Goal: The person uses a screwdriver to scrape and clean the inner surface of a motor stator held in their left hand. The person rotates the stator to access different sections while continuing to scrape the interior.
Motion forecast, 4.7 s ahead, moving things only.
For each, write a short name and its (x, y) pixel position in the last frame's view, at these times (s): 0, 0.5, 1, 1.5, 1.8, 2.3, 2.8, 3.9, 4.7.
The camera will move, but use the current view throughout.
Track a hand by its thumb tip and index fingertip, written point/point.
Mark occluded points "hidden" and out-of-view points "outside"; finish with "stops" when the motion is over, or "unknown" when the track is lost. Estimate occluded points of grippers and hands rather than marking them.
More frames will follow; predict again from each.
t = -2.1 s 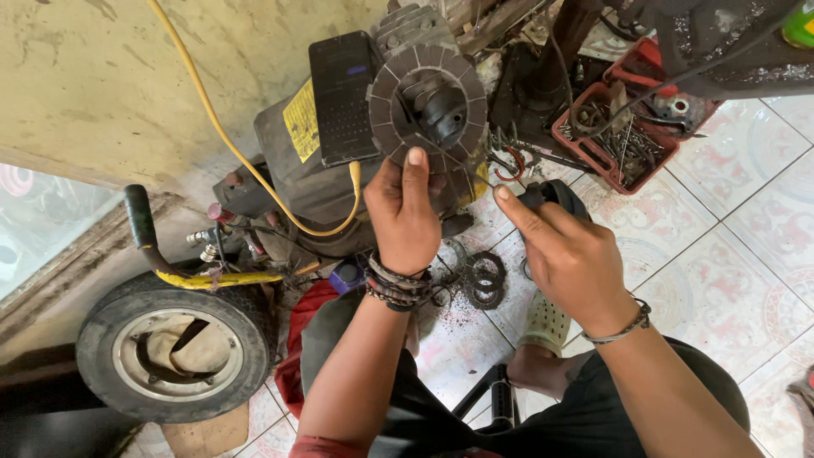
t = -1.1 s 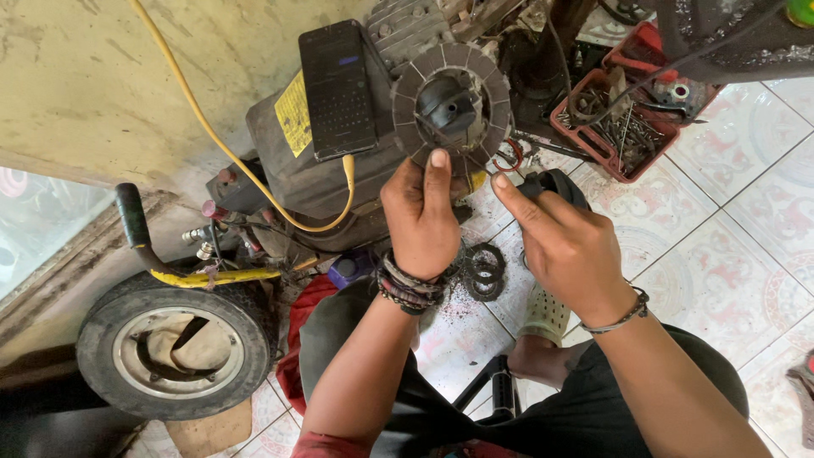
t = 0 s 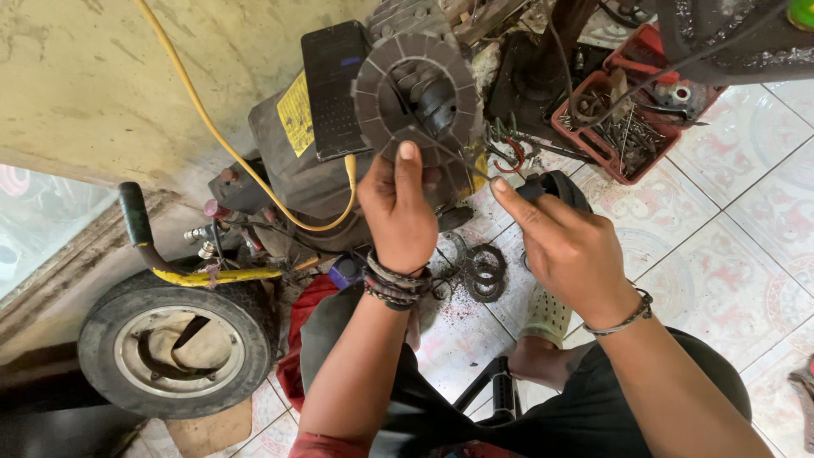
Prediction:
segmented clutch plate ring (stator): (416, 97) (423, 104) (445, 109) (444, 106) (438, 107) (439, 106) (398, 96) (451, 97) (462, 99)
thin gray and orange hacksaw blade: (466, 163) (466, 165) (471, 162) (467, 161) (468, 161) (471, 164) (468, 171) (526, 145) (494, 141)
left hand: (406, 148)/(433, 175) (406, 153)/(433, 180) (424, 155)/(450, 179) (422, 153)/(450, 180) (414, 150)/(445, 176) (417, 154)/(444, 180) (385, 154)/(415, 173) (426, 164)/(436, 190) (442, 151)/(454, 185)
right hand: (539, 214)/(495, 183) (541, 214)/(495, 184) (542, 212)/(496, 181) (538, 213)/(495, 184) (541, 212)/(495, 182) (543, 215)/(499, 184) (543, 218)/(496, 189) (584, 193)/(575, 191) (572, 199)/(538, 174)

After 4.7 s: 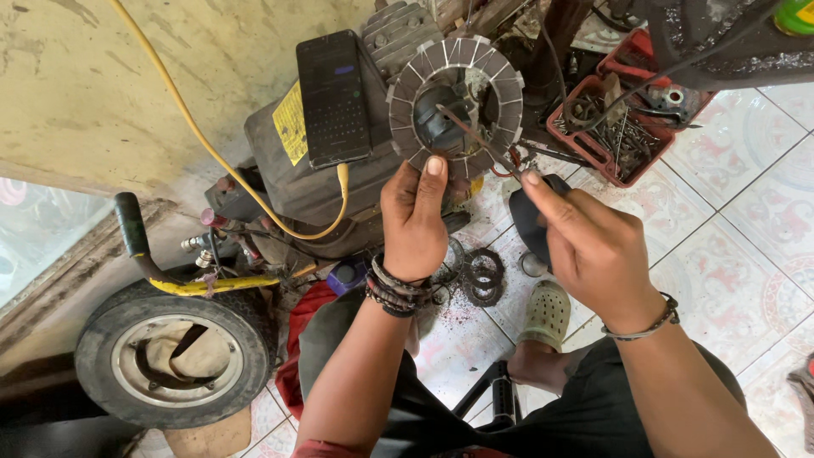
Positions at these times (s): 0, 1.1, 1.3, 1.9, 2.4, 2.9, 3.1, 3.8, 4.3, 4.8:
segmented clutch plate ring (stator): (455, 108) (445, 114) (385, 99) (442, 102) (450, 107) (441, 108) (415, 103) (362, 91) (411, 98) (439, 121)
thin gray and orange hacksaw blade: (488, 149) (474, 170) (471, 174) (517, 149) (482, 151) (473, 168) (470, 169) (473, 174) (498, 139) (498, 137)
left hand: (437, 160)/(449, 193) (429, 164)/(448, 189) (377, 154)/(396, 183) (422, 162)/(448, 171) (423, 160)/(453, 186) (418, 154)/(448, 180) (402, 154)/(428, 177) (357, 157)/(392, 172) (409, 166)/(431, 164) (446, 180)/(468, 171)
right hand: (567, 205)/(532, 181) (551, 214)/(508, 193) (553, 214)/(515, 198) (569, 213)/(552, 184) (549, 213)/(513, 182) (542, 217)/(501, 190) (547, 217)/(503, 188) (564, 214)/(511, 193) (551, 213)/(528, 172) (543, 213)/(522, 169)

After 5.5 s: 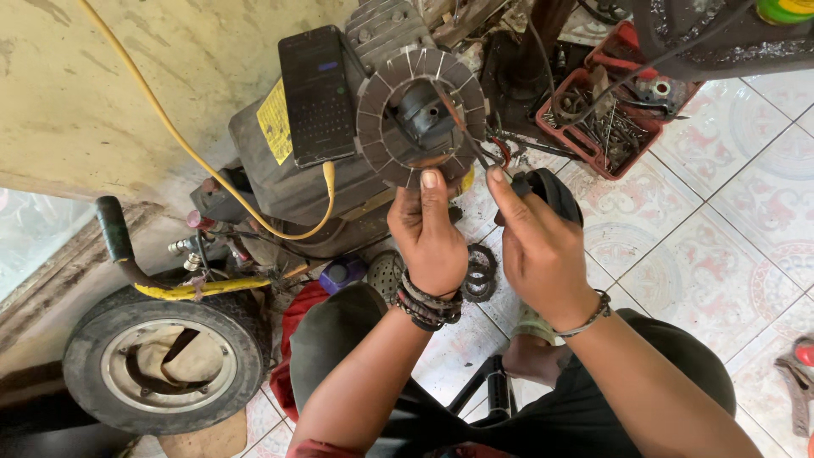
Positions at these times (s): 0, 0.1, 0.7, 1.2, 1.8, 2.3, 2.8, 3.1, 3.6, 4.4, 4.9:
segmented clutch plate ring (stator): (421, 118) (420, 117) (310, 99) (361, 85) (373, 86) (344, 85) (359, 83) (355, 82) (396, 92) (446, 103) (442, 100)
thin gray and orange hacksaw blade: (469, 137) (469, 137) (454, 154) (447, 161) (451, 158) (455, 171) (464, 170) (466, 170) (470, 164) (477, 142) (475, 140)
left hand: (427, 175)/(440, 148) (430, 184)/(433, 154) (339, 153)/(374, 138) (370, 154)/(394, 148) (377, 151)/(405, 152) (350, 147)/(377, 139) (354, 156)/(382, 151) (353, 152)/(383, 153) (373, 156)/(406, 162) (412, 162)/(434, 141) (415, 166)/(439, 162)
right hand: (518, 212)/(490, 175) (517, 212)/(490, 172) (513, 217)/(483, 185) (513, 219)/(479, 188) (513, 216)/(478, 186) (515, 216)/(478, 189) (533, 208)/(495, 187) (538, 207)/(498, 185) (538, 204)/(500, 186) (542, 199)/(512, 171) (527, 207)/(499, 173)

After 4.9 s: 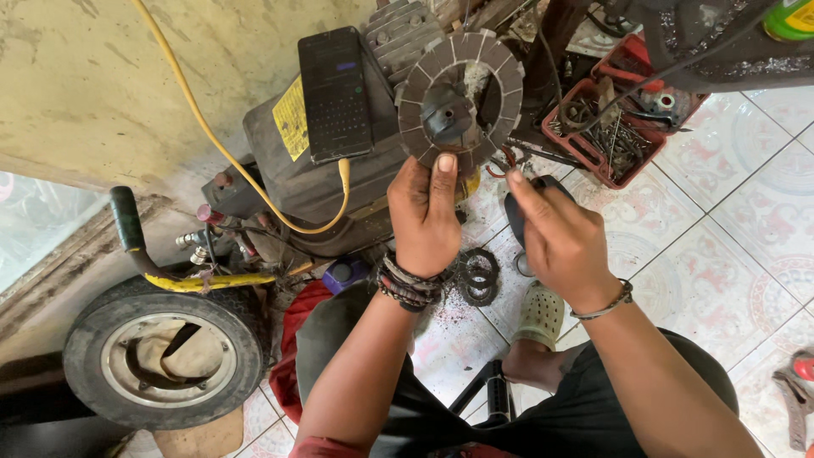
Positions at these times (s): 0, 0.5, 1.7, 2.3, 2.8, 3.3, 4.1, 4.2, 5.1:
segmented clutch plate ring (stator): (460, 102) (448, 99) (449, 100) (399, 89) (381, 84) (391, 86) (391, 84) (411, 87) (508, 174)
thin gray and orange hacksaw blade: (490, 142) (503, 133) (479, 158) (478, 168) (485, 170) (484, 171) (549, 117) (579, 121) (584, 189)
left hand: (432, 165)/(455, 162) (431, 156)/(461, 167) (429, 155)/(456, 172) (392, 152)/(420, 164) (376, 151)/(402, 152) (384, 150)/(413, 155) (383, 161)/(407, 161) (405, 146)/(437, 144) (491, 216)/(506, 215)
right hand: (538, 210)/(513, 175) (551, 198)/(525, 163) (541, 207)/(507, 181) (546, 208)/(507, 185) (564, 204)/(520, 184) (558, 203)/(516, 185) (581, 188)/(571, 148) (580, 185)/(592, 135) (552, 213)/(613, 161)

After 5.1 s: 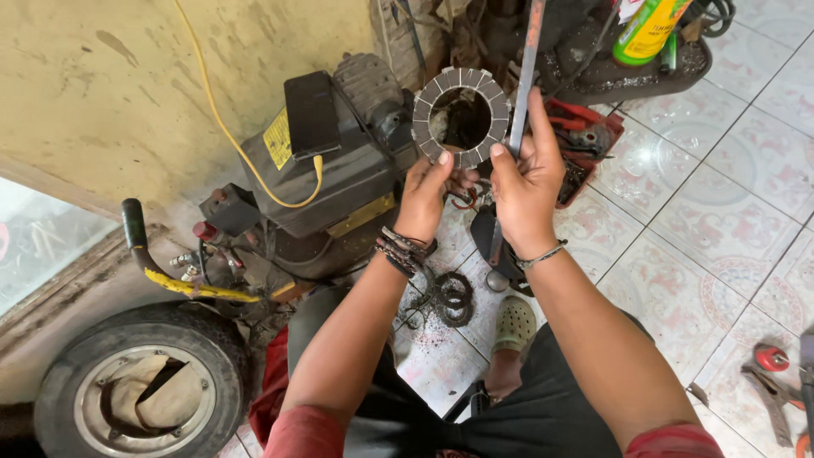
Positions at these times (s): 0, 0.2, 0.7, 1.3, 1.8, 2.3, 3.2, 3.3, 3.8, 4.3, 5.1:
segmented clutch plate ring (stator): (460, 118) (458, 117) (464, 148) (479, 174) (477, 147) (469, 149) (466, 148) (463, 147) (463, 147) (450, 141) (459, 145)
thin gray and orange hacksaw blade: (519, 121) (518, 119) (524, 140) (538, 196) (513, 191) (490, 197) (489, 194) stops
left hand: (450, 155)/(465, 161) (463, 163)/(469, 170) (478, 182)/(484, 182) (486, 214)/(488, 222) (488, 188)/(490, 194) (477, 190)/(479, 193) (471, 192)/(471, 191) (468, 189)/(469, 188) (471, 187)/(471, 189) (457, 184)/(457, 188) (464, 187)/(466, 191)
right hand: (497, 145)/(536, 95) (492, 150)/(534, 103) (509, 193)/(538, 144) (548, 220)/(528, 209) (530, 199)/(517, 225) (504, 199)/(499, 224) (500, 198)/(500, 222) stops

